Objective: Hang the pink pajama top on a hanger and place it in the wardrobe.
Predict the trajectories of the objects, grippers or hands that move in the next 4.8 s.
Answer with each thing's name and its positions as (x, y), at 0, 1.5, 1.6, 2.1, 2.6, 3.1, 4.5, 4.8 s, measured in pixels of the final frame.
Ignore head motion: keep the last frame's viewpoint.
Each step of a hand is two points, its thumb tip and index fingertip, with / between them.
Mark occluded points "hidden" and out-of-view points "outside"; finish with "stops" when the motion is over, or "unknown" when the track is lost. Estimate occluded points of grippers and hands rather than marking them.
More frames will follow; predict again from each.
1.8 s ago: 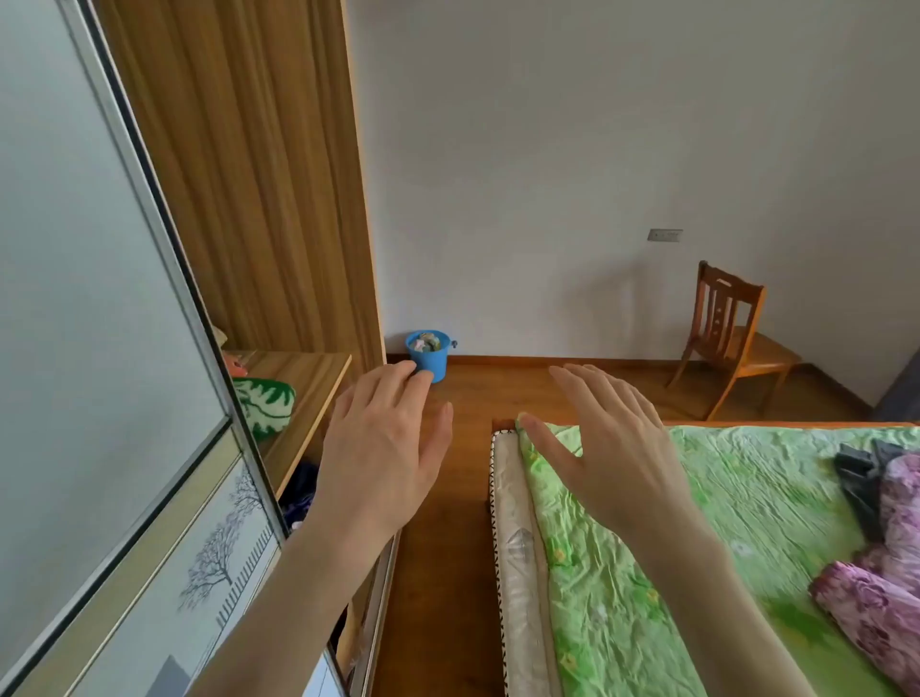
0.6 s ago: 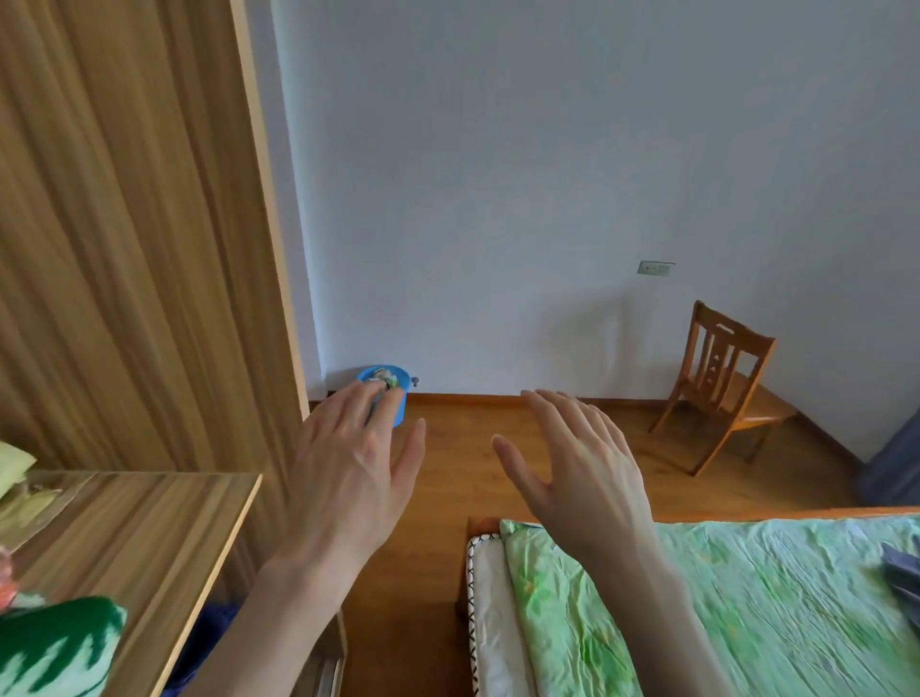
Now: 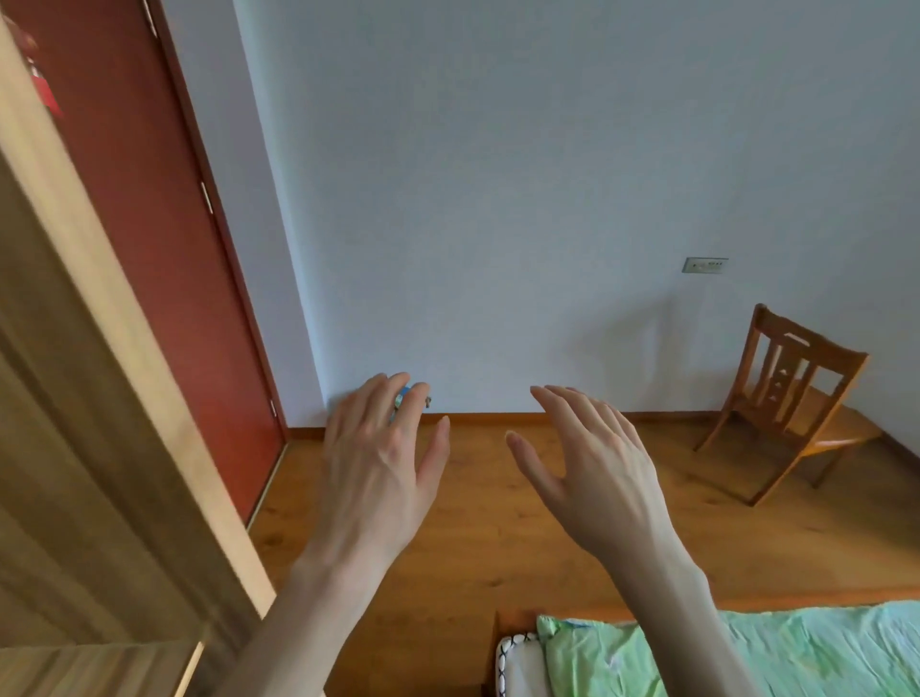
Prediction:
left hand: (440, 421)/(417, 391) (496, 265)/(490, 256) (507, 256)/(502, 250) (590, 233)/(585, 230) (666, 235)/(666, 233) (748, 234)/(751, 234) outside outside
right hand: (514, 433)/(538, 390) (534, 266)/(556, 257) (544, 262)/(565, 254) (618, 238)/(639, 233) (696, 245)/(721, 243) (776, 237)/(807, 236) outside outside

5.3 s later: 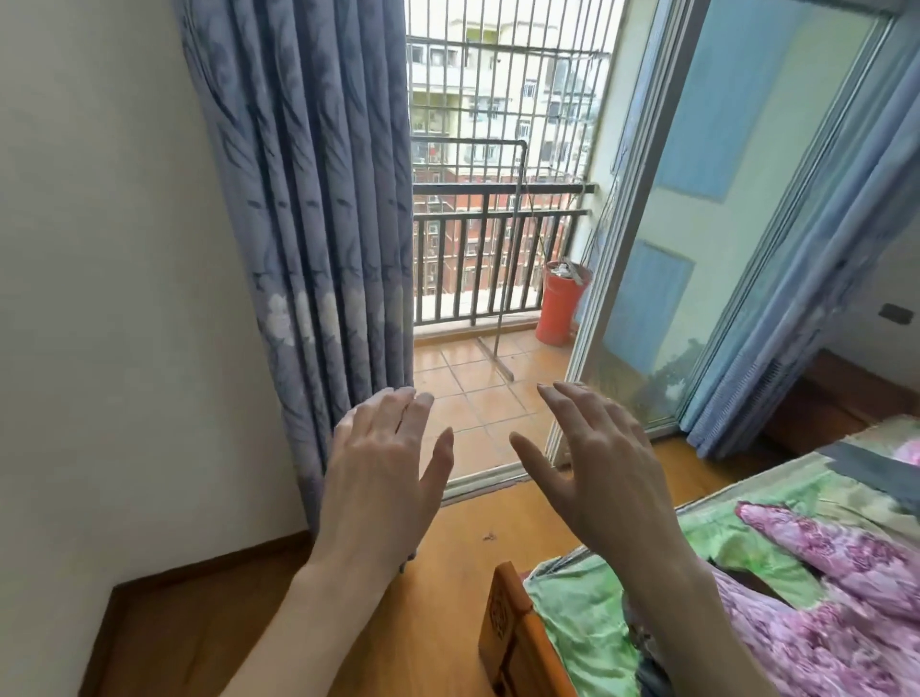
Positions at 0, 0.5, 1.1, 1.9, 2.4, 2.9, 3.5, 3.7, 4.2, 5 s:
left hand: (444, 428)/(422, 398) (461, 324)/(451, 309) (504, 263)/(497, 252) (576, 238)/(578, 234) (654, 254)/(660, 250) (743, 265)/(749, 262) (856, 291)/(868, 295) (899, 301)/(913, 306) outside outside
right hand: (518, 435)/(544, 388) (514, 331)/(536, 311) (536, 267)/(558, 260) (597, 244)/(625, 244) (676, 269)/(711, 272) (763, 285)/(798, 292) (870, 317)/(915, 340) (904, 329)/outside outside outside

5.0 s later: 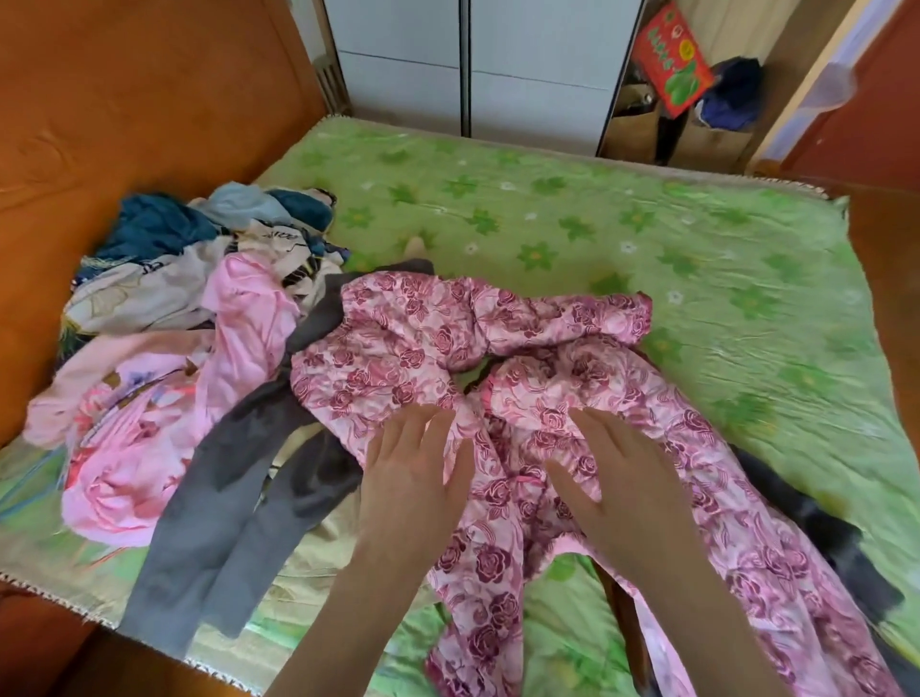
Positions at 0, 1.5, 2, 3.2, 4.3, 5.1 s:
pink floral pajama top: (704, 517) (655, 479) (673, 519) (710, 385) (588, 428) (523, 416)
left hand: (461, 442)/(447, 416) (553, 364)/(550, 351) (536, 406)/(534, 396) (794, 116)/(789, 53) (603, 134)/(605, 177) (465, 117)/(467, 118)
right hand: (552, 460)/(573, 417) (527, 470)/(531, 446) (509, 517)/(509, 490) (793, 25)/(745, 54) (743, 360)/(729, 361) (576, 339)/(559, 318)

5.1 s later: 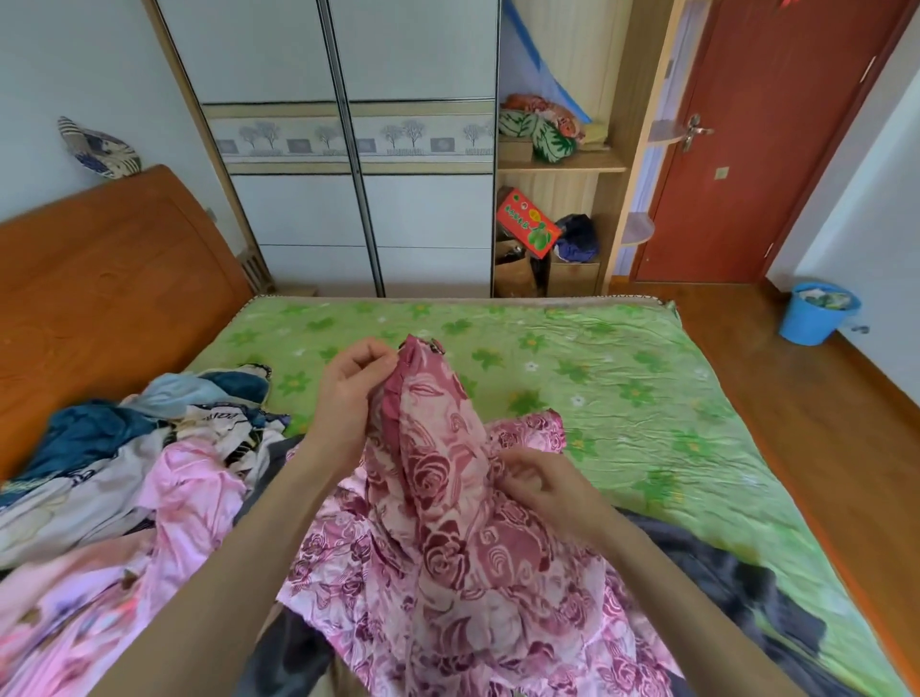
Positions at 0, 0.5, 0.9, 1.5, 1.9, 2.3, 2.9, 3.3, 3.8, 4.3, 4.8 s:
pink floral pajama top: (474, 546) (553, 493) (561, 506) (505, 527) (500, 531) (500, 531) (607, 559) (635, 592) (594, 613) (794, 632) (803, 615)
left hand: (395, 364)/(399, 374) (399, 345)/(399, 357) (535, 350)/(533, 330) (499, 377)/(479, 361) (485, 366)/(485, 351) (464, 369)/(467, 345) (505, 399)/(522, 382) (623, 467)/(607, 449) (591, 459)/(584, 450) (767, 430)/(663, 401) (804, 395)/(764, 443)
right hand: (497, 476)/(483, 463) (558, 366)/(553, 353) (530, 404)/(551, 373) (568, 435)/(558, 406) (548, 457)/(527, 443) (554, 453)/(550, 465) (600, 409)/(639, 421) (618, 439)/(650, 457) (631, 539)/(617, 491) outside/(835, 331) outside

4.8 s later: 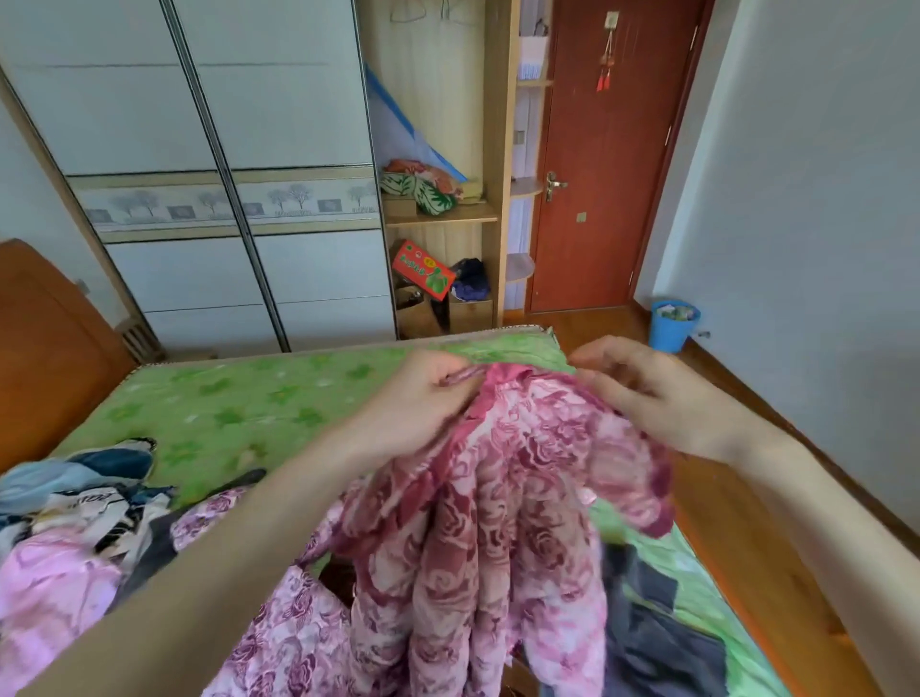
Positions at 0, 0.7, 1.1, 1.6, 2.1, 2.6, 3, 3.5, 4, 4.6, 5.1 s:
pink floral pajama top: (496, 532) (543, 588) (604, 607) (616, 611) (627, 636) outside outside outside outside outside outside
left hand: (484, 379)/(470, 416) (574, 415)/(571, 410) (571, 499)/(601, 445) (623, 481)/(601, 476) (723, 504)/(690, 489) outside outside outside outside outside outside
right hand: (579, 376)/(568, 370) (629, 474)/(619, 433) (666, 469)/(667, 459) (731, 479)/(724, 419) (752, 530)/(774, 512) outside outside outside outside outside outside

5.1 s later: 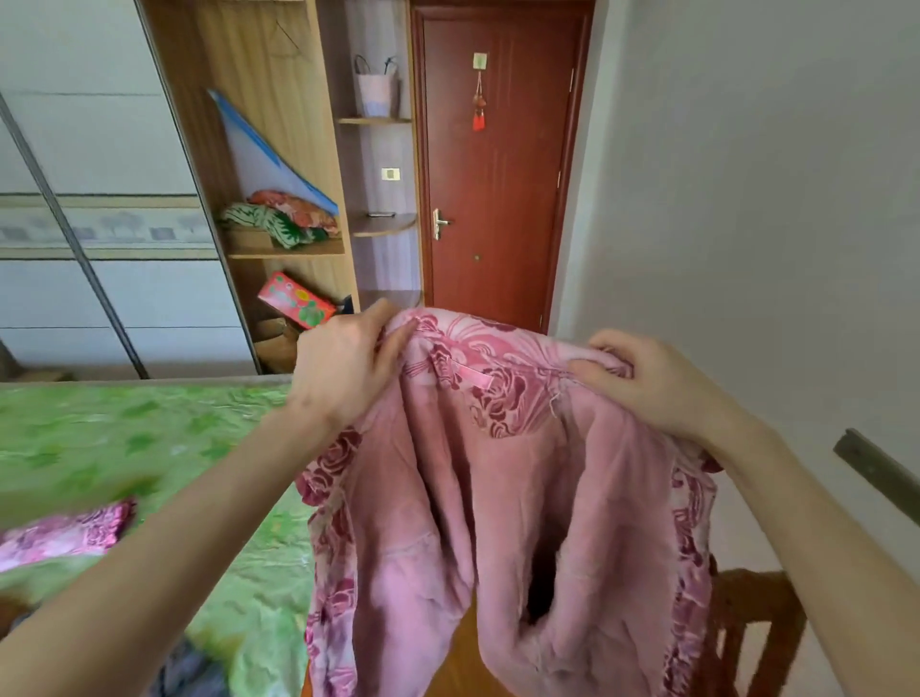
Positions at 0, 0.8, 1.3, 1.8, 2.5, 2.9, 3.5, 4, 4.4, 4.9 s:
pink floral pajama top: (510, 503) (399, 318) (409, 270) (403, 236) (358, 214) (340, 210) (327, 195) (308, 191) (278, 180) (252, 158)
left hand: (410, 324)/(385, 335) (363, 236)/(335, 251) (373, 212)/(355, 220) (367, 190)/(351, 199) (326, 175)/(313, 186) (307, 174)/(297, 183) (289, 168)/(289, 176) (270, 164)/(270, 171) (239, 153)/(233, 162) (219, 130)/(209, 139)
right hand: (574, 366)/(591, 382) (462, 229)/(483, 239) (445, 209)/(454, 215) (425, 188)/(432, 197) (371, 172)/(380, 177) (348, 170)/(356, 176) (323, 169)/(333, 171) (302, 161)/(303, 165) (271, 150)/(282, 156) (251, 118)/(258, 128)

